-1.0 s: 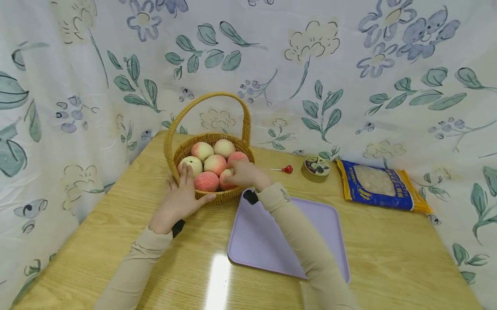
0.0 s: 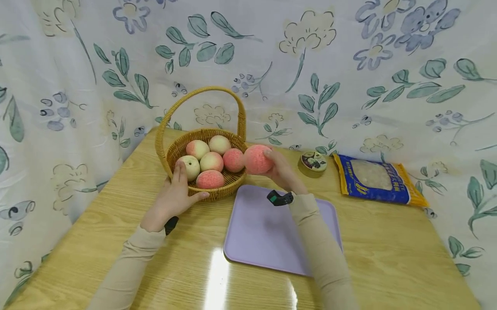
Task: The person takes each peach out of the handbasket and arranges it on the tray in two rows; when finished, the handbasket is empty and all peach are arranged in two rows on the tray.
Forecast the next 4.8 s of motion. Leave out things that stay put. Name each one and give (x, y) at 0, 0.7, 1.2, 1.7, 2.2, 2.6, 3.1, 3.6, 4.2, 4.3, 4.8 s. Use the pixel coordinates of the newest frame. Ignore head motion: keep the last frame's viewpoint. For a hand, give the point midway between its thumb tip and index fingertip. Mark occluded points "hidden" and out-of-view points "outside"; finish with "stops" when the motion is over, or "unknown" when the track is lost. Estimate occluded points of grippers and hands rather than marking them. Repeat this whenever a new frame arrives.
pink peach: (258, 159) (279, 185) (263, 188) (255, 196) (248, 197) stops
right hand: (253, 149) (274, 171) (257, 176) (252, 180) (254, 182) (261, 165) (232, 152) (210, 162) (200, 170) (197, 171) (190, 172)

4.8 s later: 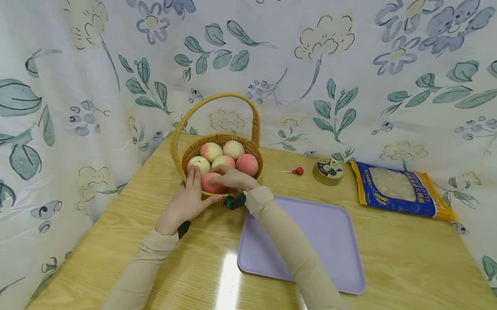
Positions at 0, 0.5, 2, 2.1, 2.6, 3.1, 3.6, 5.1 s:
pink peach: (213, 183) (232, 169) (286, 188) (288, 189) (291, 200) (290, 203) (293, 204) (287, 208)
right hand: (204, 176) (228, 158) (285, 176) (287, 178) (287, 190) (286, 191) (293, 194) (255, 155)

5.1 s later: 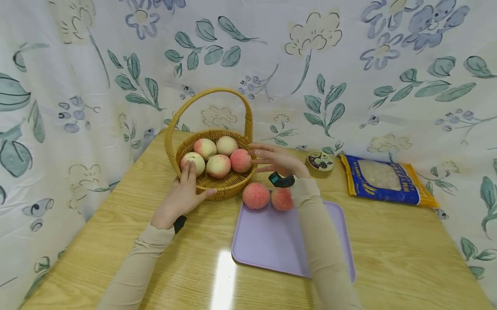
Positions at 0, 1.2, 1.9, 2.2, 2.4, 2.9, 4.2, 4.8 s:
cream and pink peach: (218, 166) (214, 166) (214, 170) (215, 168) (218, 164) (242, 153) (309, 182) (315, 198)
right hand: (248, 150) (208, 158) (205, 163) (206, 162) (209, 157) (237, 144) (301, 173) (307, 190)

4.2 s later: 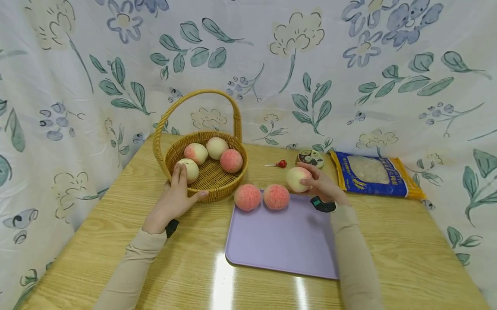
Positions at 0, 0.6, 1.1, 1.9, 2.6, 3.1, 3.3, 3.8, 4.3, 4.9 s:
cream and pink peach: (298, 179) (305, 194) (302, 200) (296, 200) stops
pink peach: (231, 161) (231, 161) (231, 161) (231, 161) (231, 161) (231, 161) (231, 161) (229, 161) (226, 160) (215, 164)
right hand: (292, 171) (298, 188) (297, 195) (298, 181) (261, 153) (237, 144) (230, 142) (219, 146) (215, 152) (208, 161)

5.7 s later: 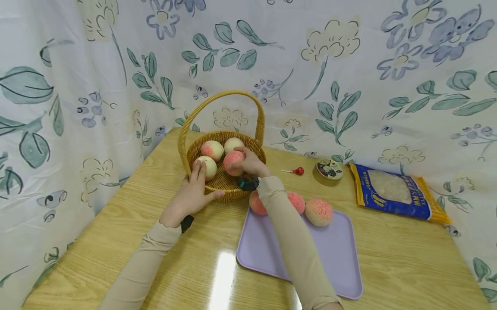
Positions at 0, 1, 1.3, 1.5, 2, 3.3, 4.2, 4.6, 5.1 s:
pink peach: (235, 163) (259, 153) (272, 153) (280, 155) (297, 159) (339, 189) (346, 209) (346, 212) (345, 214)
right hand: (227, 157) (252, 146) (266, 145) (274, 146) (291, 152) (334, 181) (339, 204) (338, 205) (335, 209)

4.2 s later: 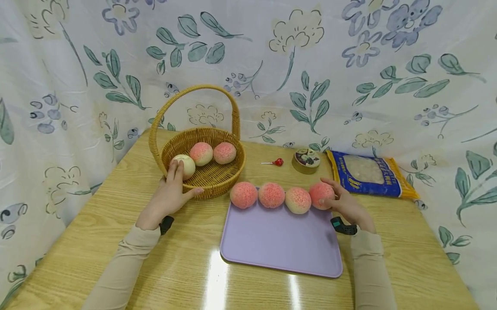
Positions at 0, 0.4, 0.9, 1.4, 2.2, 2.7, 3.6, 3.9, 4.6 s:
right hand: (316, 191) (316, 192) (313, 197) (316, 198) (302, 160) (254, 147) (197, 152) (188, 154) (172, 159)

